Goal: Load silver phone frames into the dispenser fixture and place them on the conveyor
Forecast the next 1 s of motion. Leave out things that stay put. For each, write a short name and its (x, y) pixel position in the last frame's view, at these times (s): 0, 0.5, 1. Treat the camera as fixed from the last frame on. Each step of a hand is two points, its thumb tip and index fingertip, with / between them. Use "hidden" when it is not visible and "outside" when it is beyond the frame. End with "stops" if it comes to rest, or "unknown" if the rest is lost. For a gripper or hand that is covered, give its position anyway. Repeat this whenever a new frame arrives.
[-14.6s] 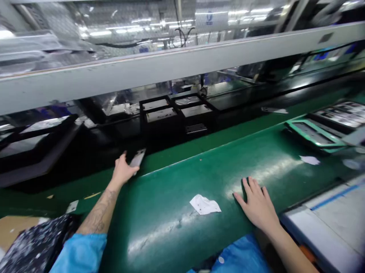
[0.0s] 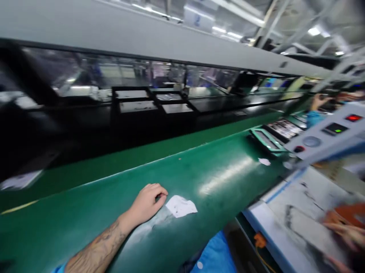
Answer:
silver phone frame: hidden (160, 153) (150, 141)
silver phone frame: (29, 174) (29, 174) (51, 156)
left hand: (166, 192)/(169, 195) (125, 182)/(129, 180) (55, 166)/(8, 164)

